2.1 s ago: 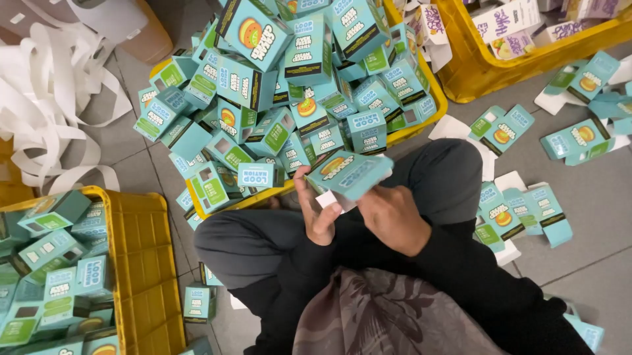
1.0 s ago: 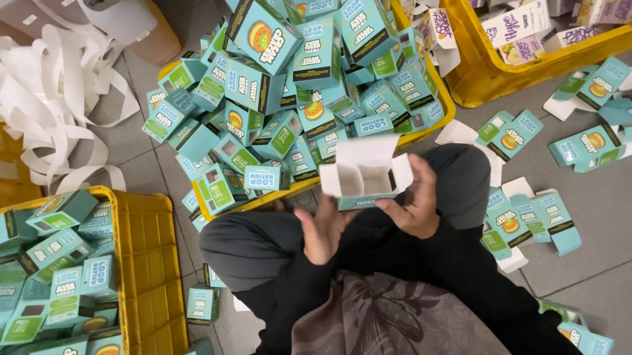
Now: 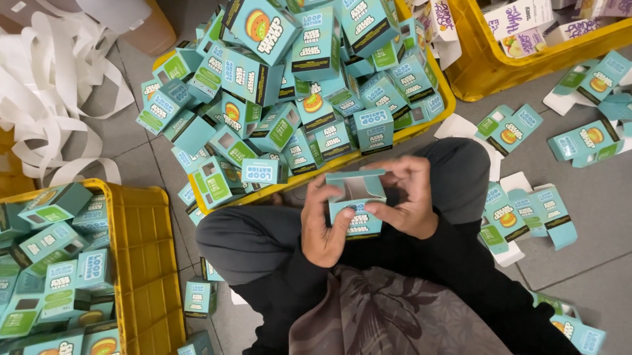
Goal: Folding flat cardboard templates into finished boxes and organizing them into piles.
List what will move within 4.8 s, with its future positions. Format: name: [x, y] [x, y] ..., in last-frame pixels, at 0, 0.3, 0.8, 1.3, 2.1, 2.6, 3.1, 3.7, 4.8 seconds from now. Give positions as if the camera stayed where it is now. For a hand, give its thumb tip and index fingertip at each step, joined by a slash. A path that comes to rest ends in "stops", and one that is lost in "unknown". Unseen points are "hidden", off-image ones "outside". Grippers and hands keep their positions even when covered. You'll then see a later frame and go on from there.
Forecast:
teal printed carton: [355, 203] [355, 198] [353, 197] [347, 195] [437, 13] [354, 4] stops
teal printed carton: [509, 130] [509, 130] [509, 130] [509, 130] [509, 130] [509, 130] [509, 130] [556, 119] [398, 183]
left hand: [347, 208]/[342, 193] [381, 220]/[323, 175] [375, 217]/[312, 171] [370, 211]/[322, 168] [367, 214]/[348, 184] [364, 214]/[347, 188] [380, 220]/[371, 192] [382, 223]/[375, 195] [390, 193]/[376, 199]
right hand: [367, 207]/[396, 164] [359, 199]/[365, 171] [360, 179]/[353, 171] [349, 197]/[341, 180] [449, 32]/outside outside [523, 150]/[534, 162] [530, 140]/[535, 133] [396, 196]/[394, 189]

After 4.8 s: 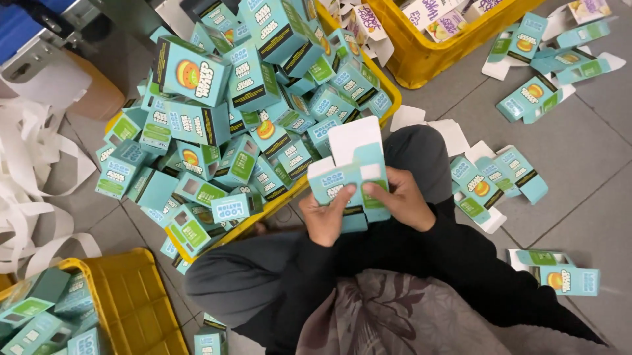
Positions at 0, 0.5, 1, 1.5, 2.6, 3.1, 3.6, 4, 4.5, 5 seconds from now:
teal printed carton: [351, 182] [347, 194] [372, 177] [371, 200] [355, 190] [348, 190] [354, 189] [342, 195] [333, 194] [341, 197]
white cardboard insert: hidden hidden hidden hidden hidden hidden hidden hidden [434, 130] [484, 122]
left hand: [359, 189]/[347, 197] [326, 196]/[334, 186] [370, 213]/[315, 157] [371, 206]/[336, 152] [374, 210]/[323, 162] [369, 210]/[321, 162] [371, 209]/[340, 165] [330, 204]/[310, 173] [305, 184]/[326, 185] [311, 185]/[336, 184]
right hand: [367, 188]/[363, 182] [383, 185]/[377, 150] [362, 206]/[367, 170] [378, 176]/[374, 147] [364, 165]/[359, 156] [356, 190]/[351, 163] [358, 189]/[352, 176] [433, 97]/[441, 69] [424, 142]/[450, 130] [486, 152]/[472, 113]

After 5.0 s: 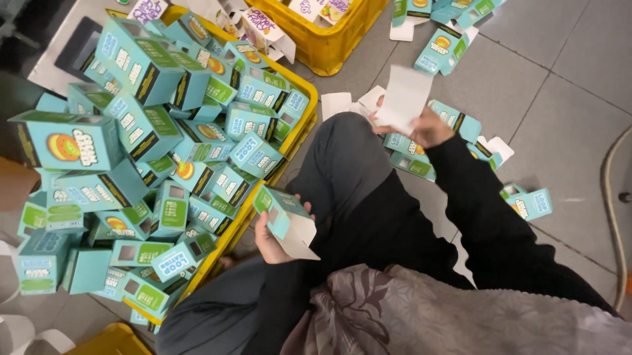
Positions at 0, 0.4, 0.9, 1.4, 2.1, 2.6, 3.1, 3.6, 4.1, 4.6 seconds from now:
teal printed carton: [284, 219] [287, 217] [289, 217] [286, 218] [291, 202] [292, 193] [282, 203] [278, 207] [294, 196] [292, 198]
white cardboard insert: [403, 99] [354, 143] [373, 148] [360, 149] [356, 154] [320, 204] [317, 206] [306, 204] hidden hidden
left hand: [260, 209]/[288, 197] [260, 208]/[295, 197] [263, 208]/[296, 198] [259, 208]/[292, 198] [275, 192]/[304, 192] [268, 188]/[287, 185] [255, 205]/[255, 201] [254, 215]/[248, 210] [271, 193]/[295, 192] [269, 191]/[293, 194]
right hand: [413, 127]/[390, 92] [352, 179]/[355, 129] [381, 173]/[366, 135] [355, 174]/[357, 145] [355, 171]/[350, 131] [320, 200]/[314, 194] [312, 194]/[310, 197] [293, 217]/[295, 219] [286, 205]/[284, 214] [292, 206]/[296, 214]

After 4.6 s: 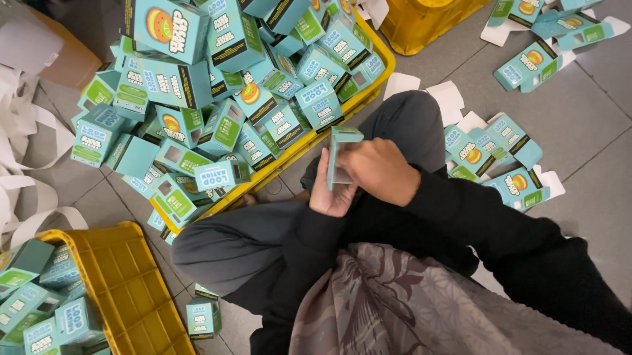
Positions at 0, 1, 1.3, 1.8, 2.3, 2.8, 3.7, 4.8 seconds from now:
teal printed carton: [344, 156] [373, 154] [393, 178] [375, 167] [376, 171] [365, 168] [325, 176] [187, 134]
left hand: [324, 141]/[345, 153] [390, 185]/[322, 138] [403, 198]/[378, 157] [404, 190]/[329, 141] [396, 193]/[329, 143] [377, 171]/[324, 136] [334, 190]/[305, 164] [177, 149]/[151, 141]
right hand: [348, 160]/[349, 169] [405, 160]/[427, 126] [404, 176]/[398, 163] [386, 157]/[386, 148] [383, 154]/[380, 144] [365, 174]/[365, 143] [372, 189]/[379, 127] [499, 127]/[507, 110]

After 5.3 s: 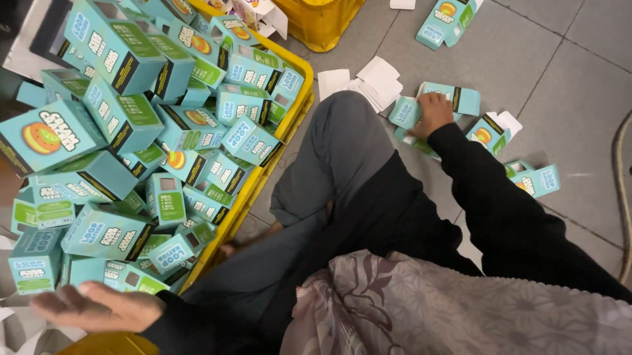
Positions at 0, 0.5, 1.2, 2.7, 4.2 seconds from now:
teal printed carton: [417, 122] [369, 194] [252, 258] [250, 263] [251, 271]
left hand: [82, 285]/[33, 304] [316, 272]/[274, 189] [276, 232]/[236, 210] [278, 232]/[223, 218] [321, 235]/[238, 218]
right hand: [410, 132]/[420, 100] [407, 130]/[416, 108] [284, 227]/[266, 181] [275, 209]/[273, 198] [278, 220]/[269, 219]

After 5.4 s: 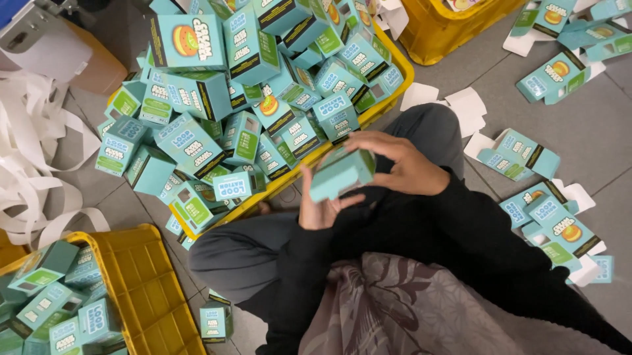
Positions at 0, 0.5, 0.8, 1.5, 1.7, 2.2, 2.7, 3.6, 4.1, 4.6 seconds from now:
teal printed carton: [342, 174] [363, 185] [373, 192] [351, 183] [341, 174] [338, 177] [335, 182] [343, 184] [344, 188] [337, 186]
white cardboard insert: [466, 108] [466, 108] [465, 109] [504, 66] [485, 84] [374, 160] [363, 174] hidden hidden hidden
left hand: [299, 163]/[335, 154] [382, 205]/[361, 184] [390, 210]/[368, 192] [370, 199]/[348, 180] [362, 191]/[317, 166] [360, 184]/[330, 162] [359, 179]/[321, 193] [352, 186]/[335, 207] [357, 193]/[335, 218] [362, 204]/[328, 189]
right hand: [357, 183]/[347, 145] [488, 62]/[500, 34] [477, 114]/[465, 92] [491, 67]/[494, 69] [489, 80]/[480, 69] [380, 157]/[366, 144] [357, 173]/[353, 160] [349, 193]/[351, 195] [352, 190]/[360, 200] [350, 210]/[338, 189]

